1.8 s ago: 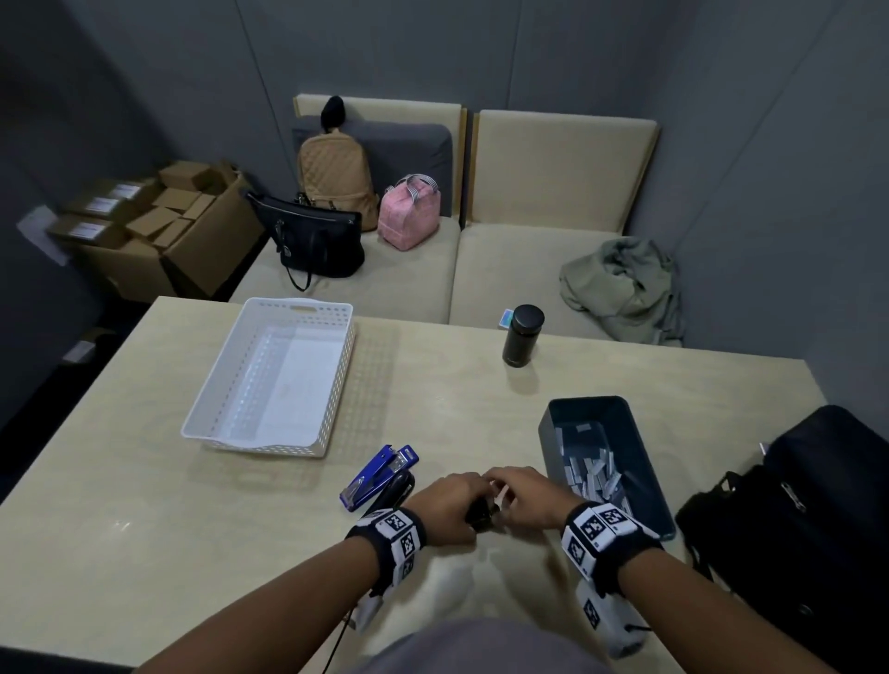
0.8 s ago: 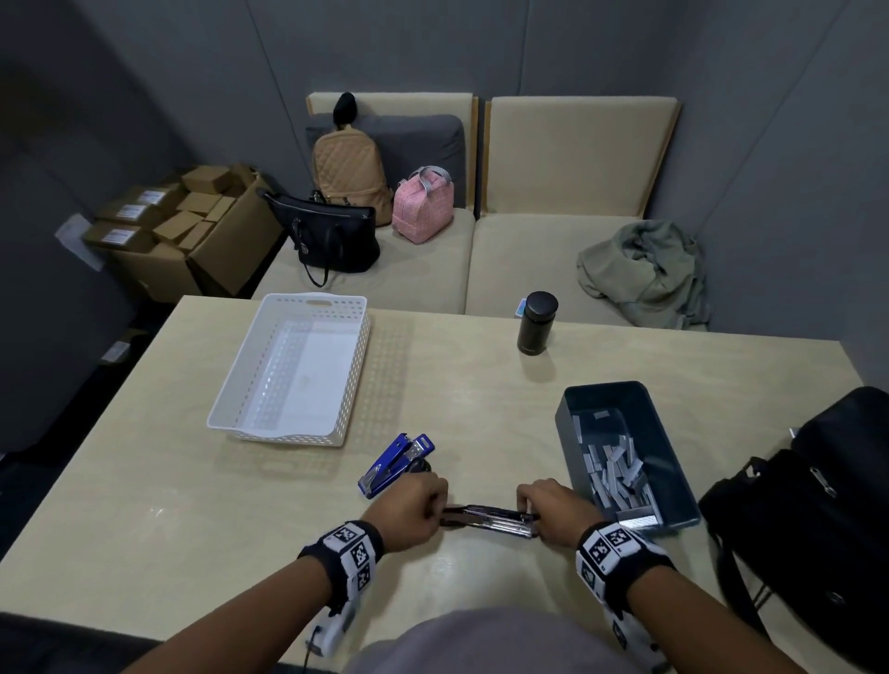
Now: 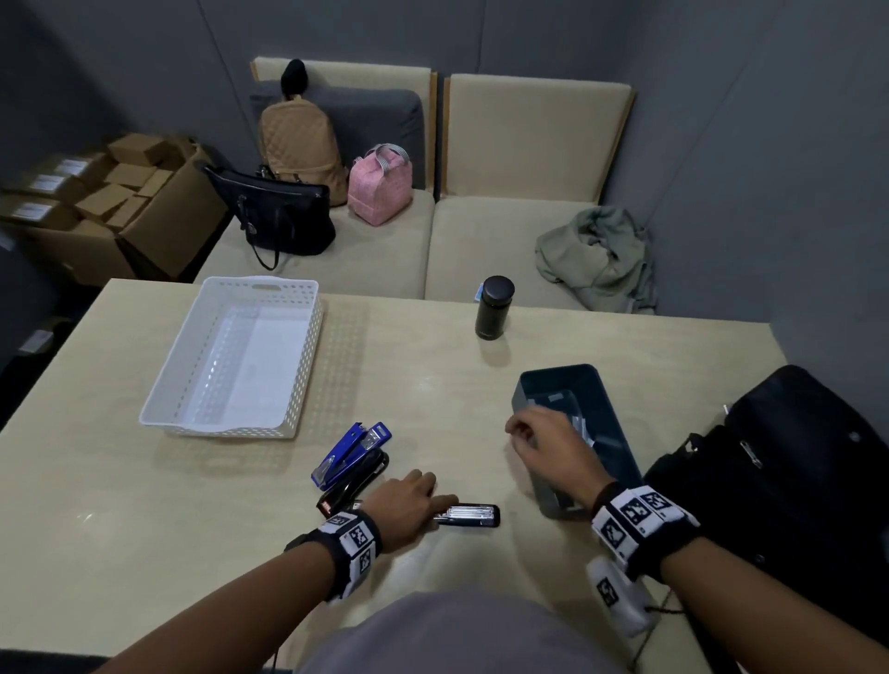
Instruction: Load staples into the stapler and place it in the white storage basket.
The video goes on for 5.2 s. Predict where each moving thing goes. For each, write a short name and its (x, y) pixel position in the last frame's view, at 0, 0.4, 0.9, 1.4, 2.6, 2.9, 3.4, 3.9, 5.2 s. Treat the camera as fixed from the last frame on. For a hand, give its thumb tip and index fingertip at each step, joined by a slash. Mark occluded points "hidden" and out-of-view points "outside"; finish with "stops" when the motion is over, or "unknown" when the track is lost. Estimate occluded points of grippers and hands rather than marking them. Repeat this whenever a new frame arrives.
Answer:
black stapler: (465, 516) (462, 514) (456, 514) (456, 512) (436, 518) (441, 519) (467, 498) (459, 486) (302, 329)
strip of staples: hidden hidden (557, 398) (473, 455) hidden hidden hidden hidden hidden
left hand: (440, 520)/(454, 499) (434, 520)/(435, 494) (412, 518)/(426, 494) (412, 518)/(425, 495) (392, 518)/(414, 501) (395, 514)/(401, 497) (443, 493)/(450, 481) (428, 460)/(446, 452) (298, 314)/(293, 314)
right hand: (517, 434)/(508, 432) (561, 447)/(564, 444) (566, 407)/(561, 395) (458, 470)/(454, 455) (465, 516)/(453, 501) (476, 517)/(462, 500) (492, 518)/(475, 479) (452, 509)/(452, 475) (379, 408)/(384, 393)

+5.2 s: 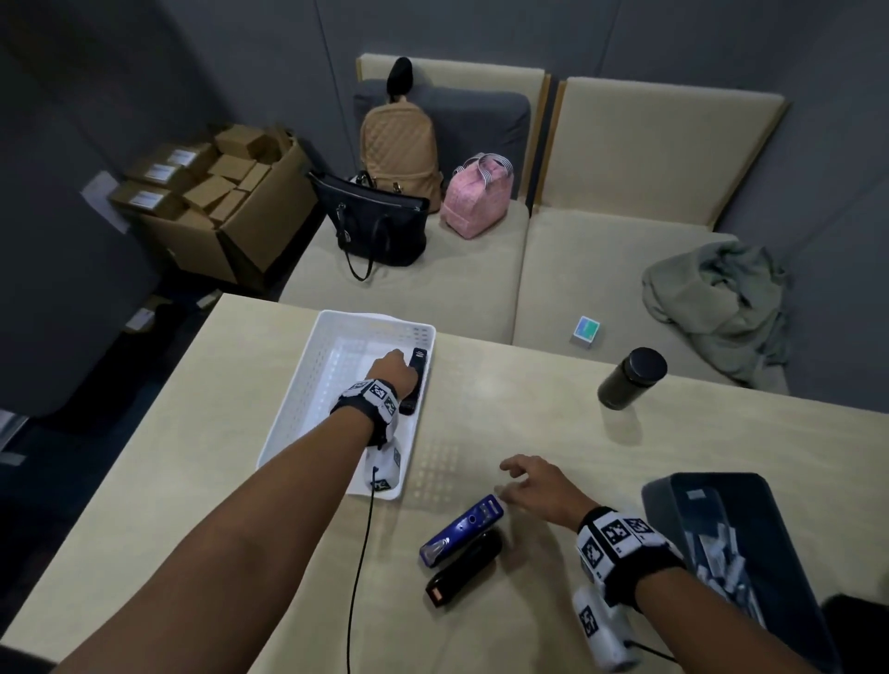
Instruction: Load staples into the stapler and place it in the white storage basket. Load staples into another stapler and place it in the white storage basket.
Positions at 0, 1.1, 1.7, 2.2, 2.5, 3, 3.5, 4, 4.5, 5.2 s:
black stapler with orange tip: (464, 567) (568, 579) (546, 599) (584, 598) (582, 602) (577, 605) (583, 604) (569, 600) (555, 609) (546, 622)
strip of staples: hidden hidden hidden hidden hidden hidden hidden (708, 513) (616, 512) (565, 601)
left hand: (413, 364)/(403, 359) (562, 598)/(555, 572) (486, 593)/(488, 590) (579, 601)/(554, 577) (564, 609)/(563, 581) (563, 615)/(563, 592) (570, 599)/(554, 588) (541, 603)/(552, 582) (525, 609)/(537, 591) (522, 624)/(524, 607)
right hand: (497, 489)/(499, 466) (575, 601)/(562, 580) (621, 616)/(599, 592) (645, 558)/(631, 548) (734, 533)/(723, 520) (681, 520)/(679, 508) (690, 531)/(687, 523) (716, 520)/(719, 523) (626, 514)/(620, 507) (592, 632)/(569, 617)

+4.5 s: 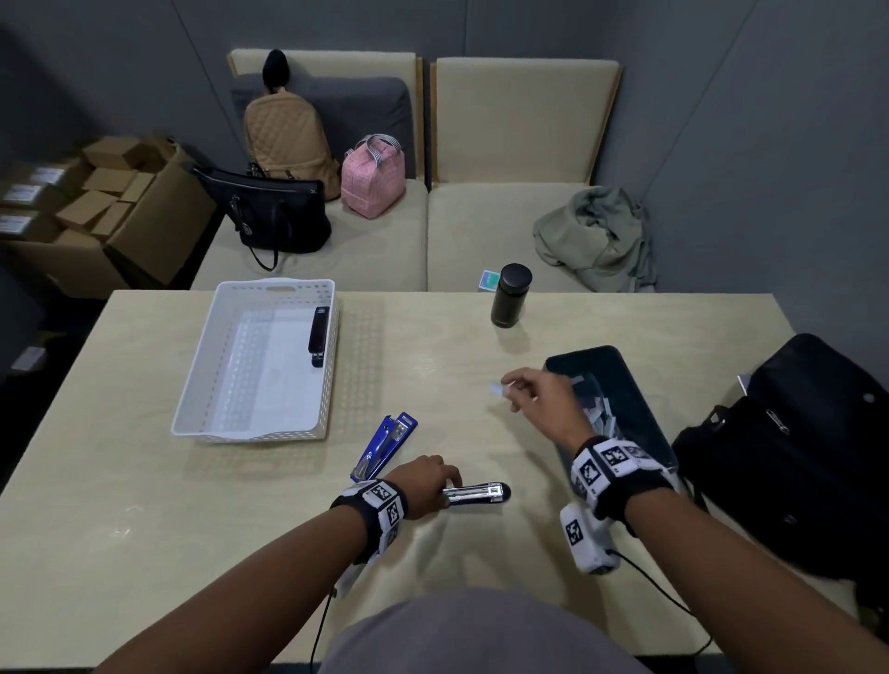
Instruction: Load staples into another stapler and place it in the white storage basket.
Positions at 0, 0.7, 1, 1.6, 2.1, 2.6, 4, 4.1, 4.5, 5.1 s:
black stapler with orange tip: (475, 493) (465, 502) (484, 503) (470, 502) (456, 504) (442, 508) (451, 501) stops
strip of staples: (500, 389) (475, 476) (482, 482) (478, 476) (478, 476) (478, 476) (459, 487) (458, 488) (465, 489) (463, 494)
left hand: (447, 496)/(457, 482) (444, 506)/(447, 496) (484, 496)/(464, 494) (472, 500)/(439, 490) (455, 500)/(427, 488) (431, 504)/(427, 494) (446, 494)/(440, 486) stops
right hand: (507, 388)/(503, 385) (498, 492)/(481, 488) (496, 509)/(482, 483) (492, 503)/(489, 485) (486, 505)/(475, 500) (476, 498)/(472, 480) (467, 492)/(464, 481) (468, 494)/(464, 482) (472, 493)/(481, 498) (466, 498)/(464, 497)

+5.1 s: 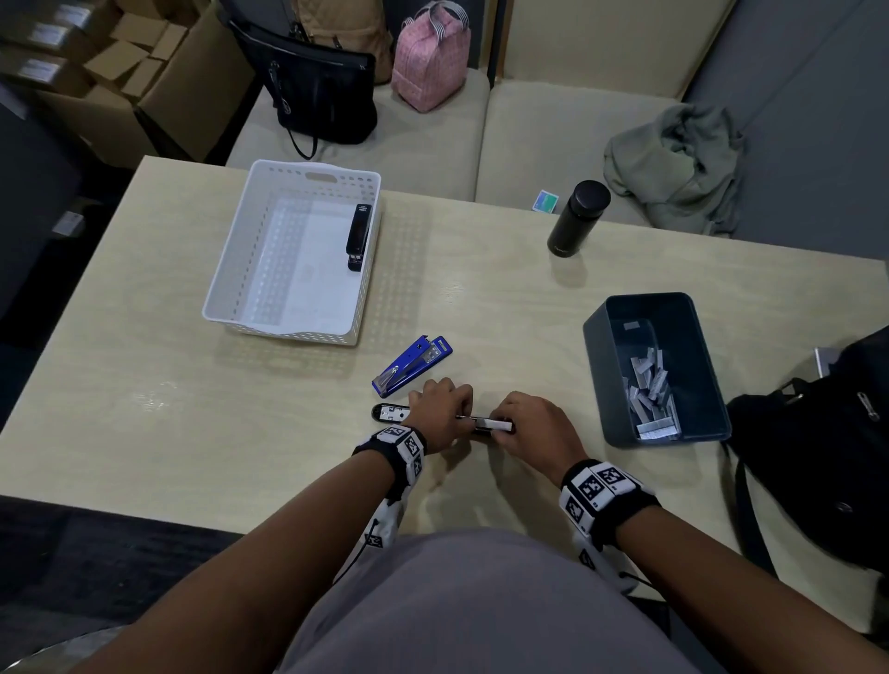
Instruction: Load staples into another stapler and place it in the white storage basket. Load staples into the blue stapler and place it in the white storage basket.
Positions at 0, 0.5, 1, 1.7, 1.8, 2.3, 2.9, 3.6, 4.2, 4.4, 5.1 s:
black stapler with orange tip: (476, 427) (478, 427) (478, 428) (482, 419) (487, 418) (497, 422) (380, 255) (344, 217) (340, 226) stops
blue stapler: (411, 364) (411, 364) (411, 364) (411, 364) (411, 364) (411, 364) (411, 364) (405, 359) (465, 373) (493, 395) (496, 406)
left hand: (478, 417)/(464, 411) (477, 420)/(464, 412) (475, 419)/(464, 412) (445, 421)/(455, 397) (461, 416)/(469, 391) (463, 415)/(482, 395) (391, 239)/(384, 239) (343, 207)/(325, 205) (458, 385)/(460, 369) (484, 397)/(484, 383) (475, 408)/(462, 392)
right hand: (495, 429)/(492, 427) (496, 432)/(492, 425) (501, 432)/(494, 423) (516, 428)/(504, 395) (519, 428)/(504, 397) (497, 444)/(489, 412) (390, 322)/(396, 277) (436, 344)/(420, 328) (479, 388)/(474, 371) (513, 402)/(504, 395) (527, 420)/(530, 410)

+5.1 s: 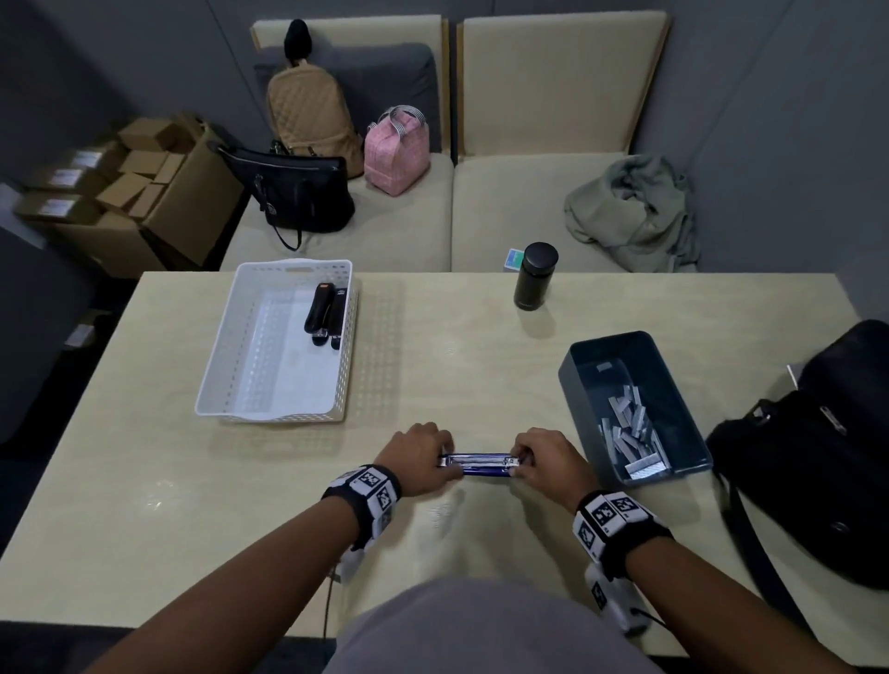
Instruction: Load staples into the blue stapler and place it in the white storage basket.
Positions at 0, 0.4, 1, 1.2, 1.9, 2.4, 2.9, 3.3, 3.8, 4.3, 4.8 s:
blue stapler: (481, 464) (497, 467) (487, 463) (490, 462) stops
left hand: (460, 469)/(447, 454) (508, 457)/(484, 455) (477, 459)/(459, 458) (471, 460)/(462, 459) (471, 464)/(477, 465) stops
right hand: (513, 474)/(514, 464) (513, 470)/(517, 462) (516, 472)/(519, 465) (518, 474)/(516, 459) (626, 414)/(625, 421) (614, 418)/(616, 419) (610, 388)/(612, 393) (607, 400)/(608, 407) (629, 418)/(614, 396) (615, 423)/(619, 397) (600, 365)/(621, 334)

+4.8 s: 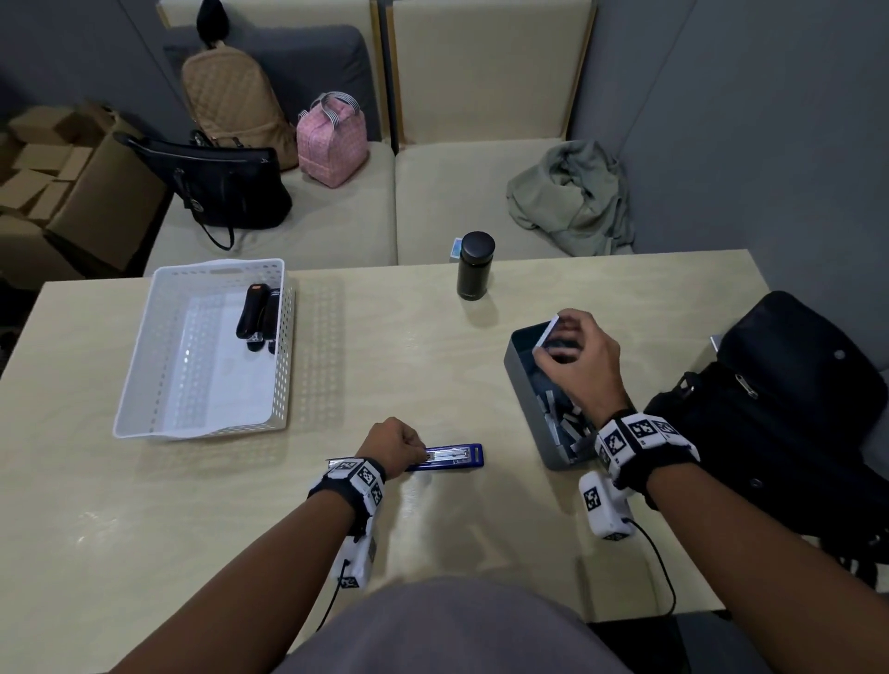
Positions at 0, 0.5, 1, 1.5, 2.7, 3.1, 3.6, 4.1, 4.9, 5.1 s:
blue stapler: (444, 457) (443, 458) (444, 457) (445, 456) (445, 457) (428, 459) (432, 458) (430, 458) (435, 457) (422, 460)
strip of staples: (547, 332) (442, 374) (538, 340) hidden hidden hidden hidden hidden hidden hidden
strip of staples: hidden hidden hidden hidden (448, 424) (452, 455) (452, 454) (447, 451) (442, 450) hidden
left hand: (419, 457)/(424, 459) (418, 456)/(421, 456) (420, 455)/(423, 456) (418, 457)/(423, 461) (419, 456)/(425, 459) (421, 453)/(424, 455) (424, 453)/(424, 455) (423, 453)/(424, 452) (419, 452)/(423, 452) (398, 485)/(404, 452)
right hand: (538, 351)/(556, 319) (443, 370)/(445, 357) (537, 335)/(538, 325) (565, 386)/(557, 380) (443, 431)/(439, 424) (450, 471)/(444, 462) (449, 464)/(446, 455) (442, 459)/(443, 449) (457, 466)/(449, 445) (457, 466)/(450, 445)

